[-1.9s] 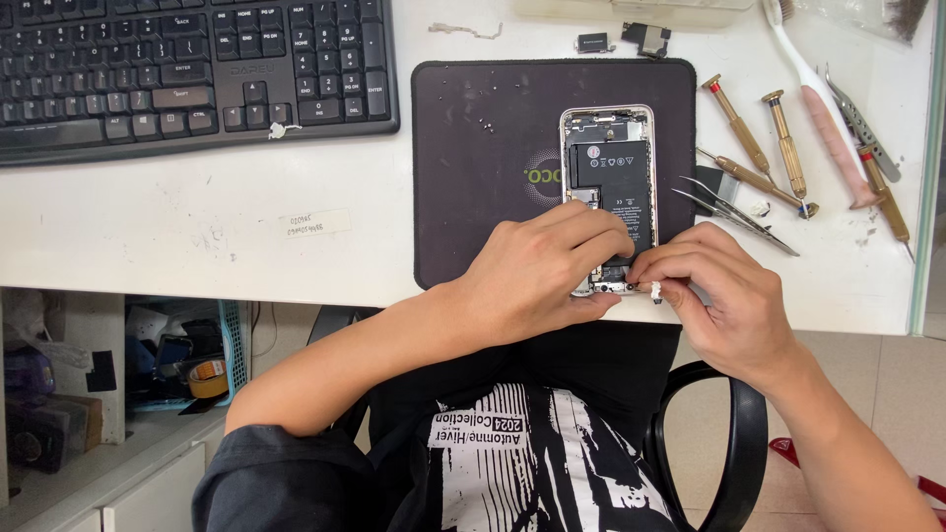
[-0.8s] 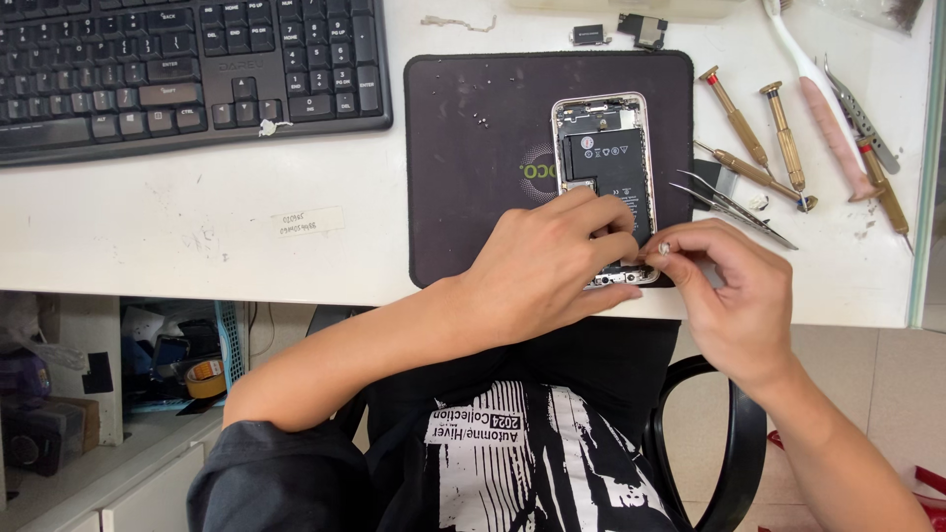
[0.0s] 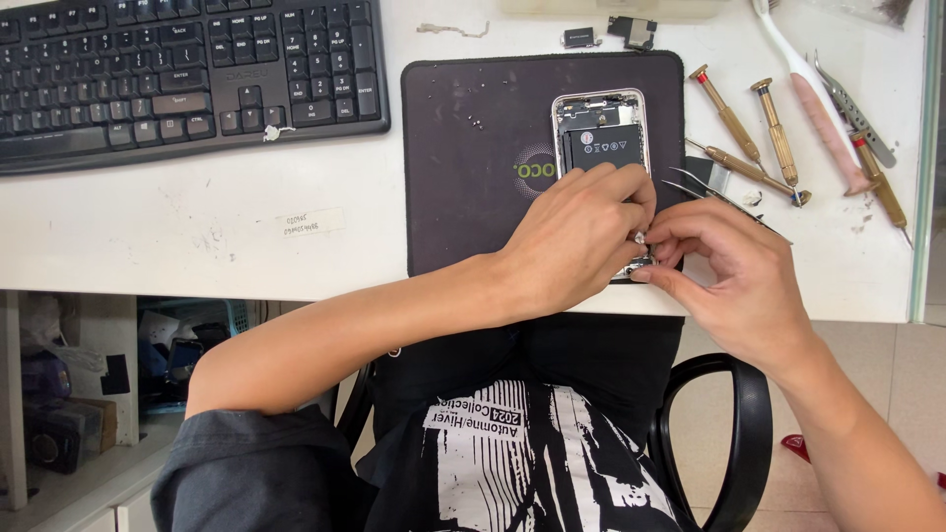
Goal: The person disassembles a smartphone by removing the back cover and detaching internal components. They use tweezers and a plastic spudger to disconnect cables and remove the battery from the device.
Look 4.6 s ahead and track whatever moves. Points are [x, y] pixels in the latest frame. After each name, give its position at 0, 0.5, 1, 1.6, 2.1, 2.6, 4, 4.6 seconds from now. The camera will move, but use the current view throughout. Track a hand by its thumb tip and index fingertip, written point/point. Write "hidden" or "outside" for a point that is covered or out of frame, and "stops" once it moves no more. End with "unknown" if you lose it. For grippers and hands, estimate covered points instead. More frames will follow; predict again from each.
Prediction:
white stretchy adhesive strip: [640, 238] [636, 236] [643, 232] [642, 257] [647, 273] [658, 265] [674, 261] [673, 243]
left hand: [632, 247]/[630, 242] [635, 254]/[630, 247] [644, 244]/[630, 235] [611, 291]/[619, 232] stops
right hand: [642, 271]/[648, 236] [639, 267]/[645, 234] [627, 264]/[636, 229] [639, 253]/[630, 240] [646, 261]/[635, 256] [649, 262]/[648, 254] [656, 253]/[659, 250] [661, 243]/[653, 240]

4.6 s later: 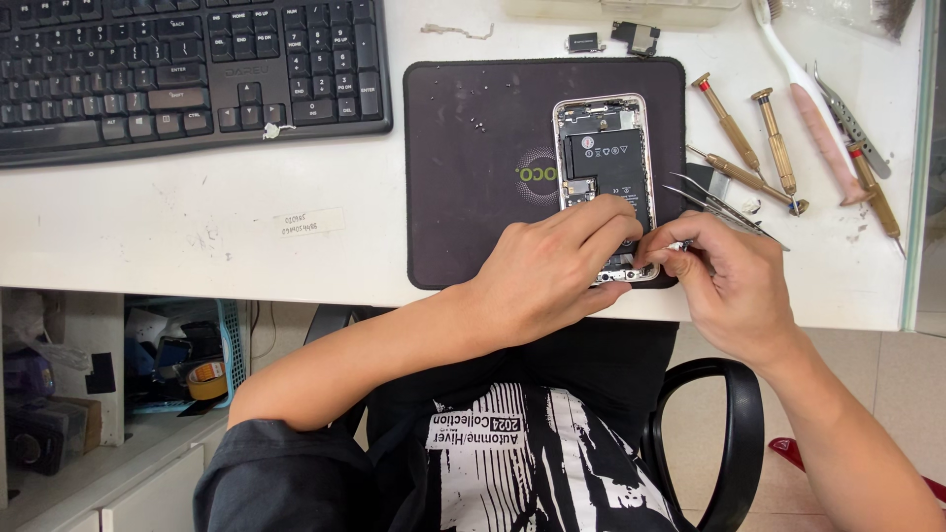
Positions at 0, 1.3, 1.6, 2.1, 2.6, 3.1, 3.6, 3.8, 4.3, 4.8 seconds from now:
white stretchy adhesive strip: [676, 247] [679, 249] [679, 234] [660, 253] [654, 257] [653, 266] [650, 272] [654, 276] [655, 281] [657, 285]
left hand: [620, 288]/[630, 232] [630, 279]/[629, 235] [642, 248]/[628, 247] [637, 245]/[626, 238] [627, 290]/[632, 239] [610, 292]/[625, 234] stops
right hand: [663, 246]/[655, 243] [669, 244]/[665, 245] [664, 239]/[662, 237] [649, 252]/[652, 244] [643, 254]/[650, 245] [650, 267]/[651, 258] [660, 273]/[664, 269] [661, 277]/[665, 269] [661, 280]/[664, 275] [661, 287]/[665, 282]

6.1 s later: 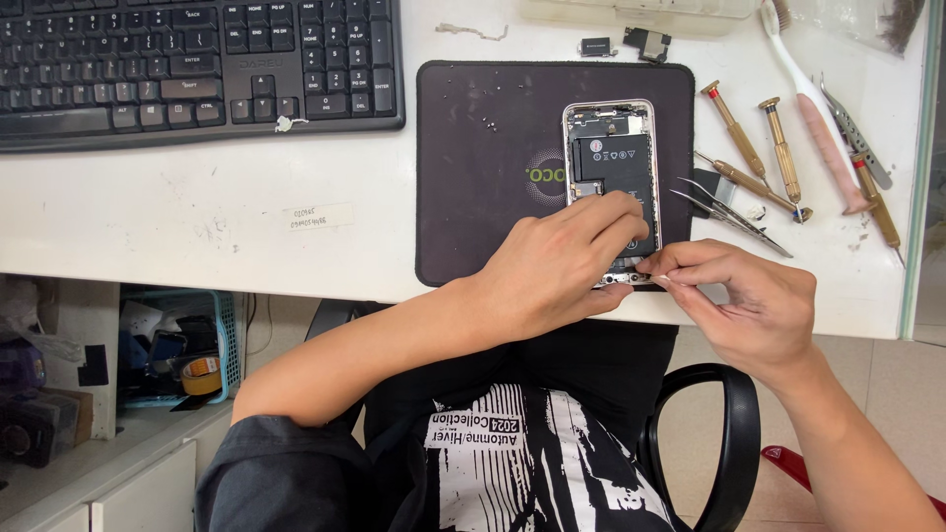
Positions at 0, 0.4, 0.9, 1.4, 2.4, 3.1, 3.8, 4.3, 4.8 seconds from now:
white stretchy adhesive strip: [661, 279] [662, 284] [666, 289] [670, 294] [669, 306] [671, 323] [684, 278] [688, 273] [673, 259]
left hand: [616, 290]/[634, 234] [616, 290]/[632, 232] [619, 293]/[631, 234] [619, 290]/[634, 232] [616, 292]/[633, 232] [618, 296]/[639, 223] [638, 298]/[652, 246] [667, 264]/[662, 254] [663, 264]/[659, 251]
right hand: [666, 276]/[672, 272] [665, 283]/[672, 278] [672, 291]/[677, 286] [674, 295]/[681, 288] [674, 312]/[682, 303] [678, 326]/[689, 319] [691, 273]/[700, 271] [679, 268]/[698, 261] [657, 270]/[659, 242]

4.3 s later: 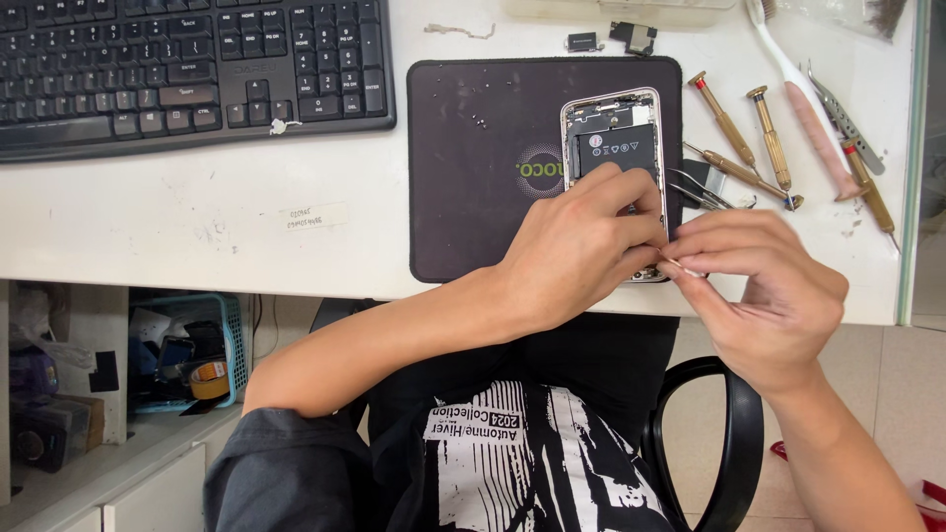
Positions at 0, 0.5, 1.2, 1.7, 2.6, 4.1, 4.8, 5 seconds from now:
white stretchy adhesive strip: [680, 266] [667, 253] [667, 272] [672, 278] [676, 285] [680, 297] [685, 305] [685, 309]
left hand: [658, 258]/[654, 248] [655, 258]/[650, 245] [620, 285]/[637, 229] stops
right hand: [672, 262]/[689, 254] [651, 265]/[652, 236] [661, 269]/[653, 254] [670, 269]/[660, 258] [687, 275]/[663, 267] [673, 281]/[663, 277] [677, 289]/[670, 286] [676, 293]/[669, 289]

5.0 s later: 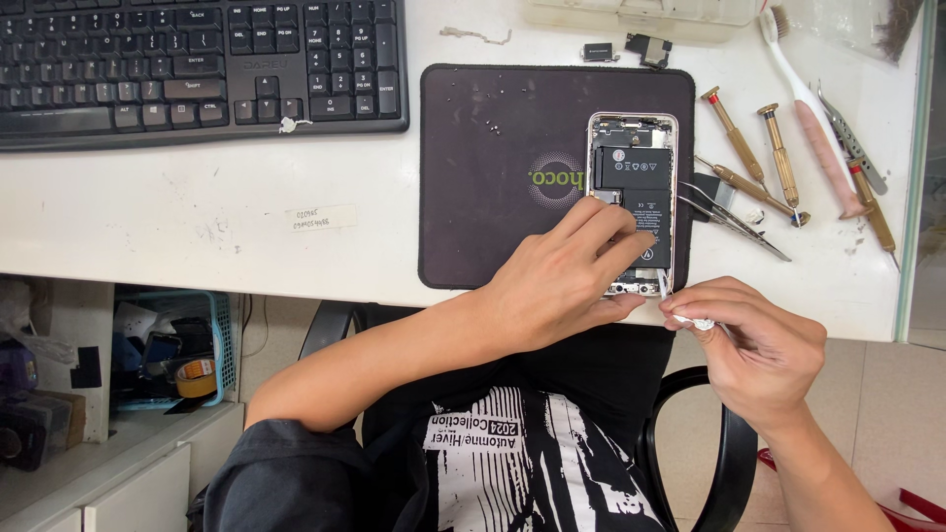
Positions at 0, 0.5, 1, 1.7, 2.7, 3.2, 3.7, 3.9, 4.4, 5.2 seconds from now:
opened silver smartphone: [631, 204] [631, 205] [630, 206] [631, 206] [630, 206] [619, 197] [632, 209] [632, 209] [629, 212] [625, 240]
white stretchy adhesive strip: [693, 322] [693, 329] [694, 341] [696, 357] [721, 389] [789, 491] [861, 295] [857, 240] [849, 255] [849, 255]
black phone battery: [645, 198] [645, 198] [645, 198] [645, 198] [645, 198] [645, 198] [645, 198] [645, 198] [645, 198] [596, 227]
left hand: [631, 302]/[646, 237] [631, 302]/[646, 237] [629, 302]/[645, 237] [629, 303]/[646, 236] [627, 302]/[643, 235] [622, 294]/[639, 232] [601, 279]/[616, 223] [550, 217]/[625, 180] [644, 210]/[676, 200] [592, 273]/[580, 199]
right hand: [684, 306]/[678, 302] [690, 312]/[682, 311] [690, 325]/[685, 320] [703, 345]/[698, 340] [754, 406]/[743, 400] [788, 488]/[781, 466] [844, 298]/[850, 279] [865, 263]/[865, 246] [881, 282]/[902, 248] [634, 253]/[684, 207]

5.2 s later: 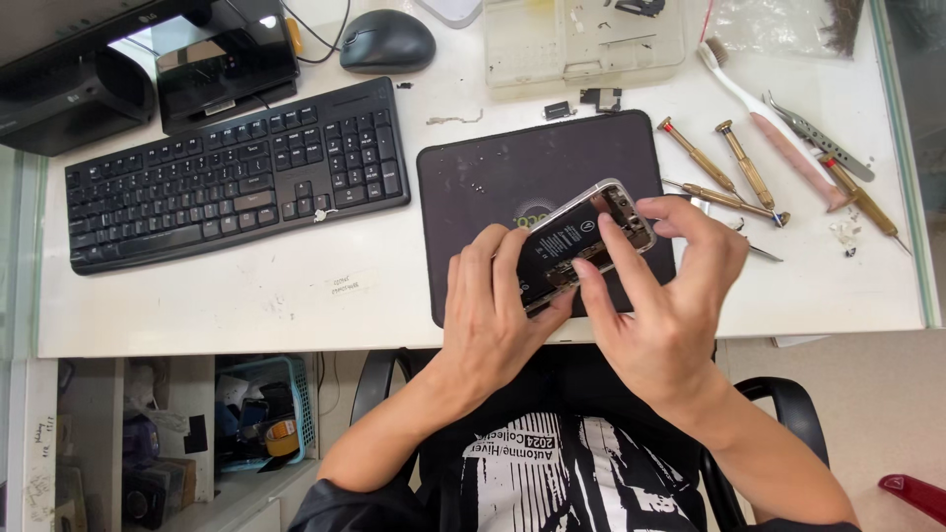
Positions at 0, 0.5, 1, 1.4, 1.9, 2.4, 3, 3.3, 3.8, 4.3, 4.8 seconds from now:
opened silver smartphone: [569, 253] [562, 258] [563, 254] [563, 261] [569, 266] [569, 281] [577, 318] [574, 315] [572, 324] stops
black phone battery: [559, 247] [561, 254] [561, 255] [561, 269] [560, 283] [555, 299] [561, 340] [553, 343] [547, 350] [537, 353] [531, 357]
left hand: [563, 287]/[522, 226] [560, 280]/[518, 232] [565, 285]/[515, 230] [568, 290]/[516, 238] [571, 291]/[514, 244] [564, 295]/[511, 264] [566, 303]/[510, 290] [578, 307]/[508, 288] stops
right hand: [584, 263]/[605, 217] [576, 250]/[614, 230] [571, 263]/[612, 239] [564, 280]/[615, 256] [535, 295]/[603, 283] [554, 311]/[602, 303] [564, 351]/[603, 360] [561, 355]/[596, 358] [556, 363]/[589, 369] [555, 371]/[579, 371] [557, 373]/[575, 380]

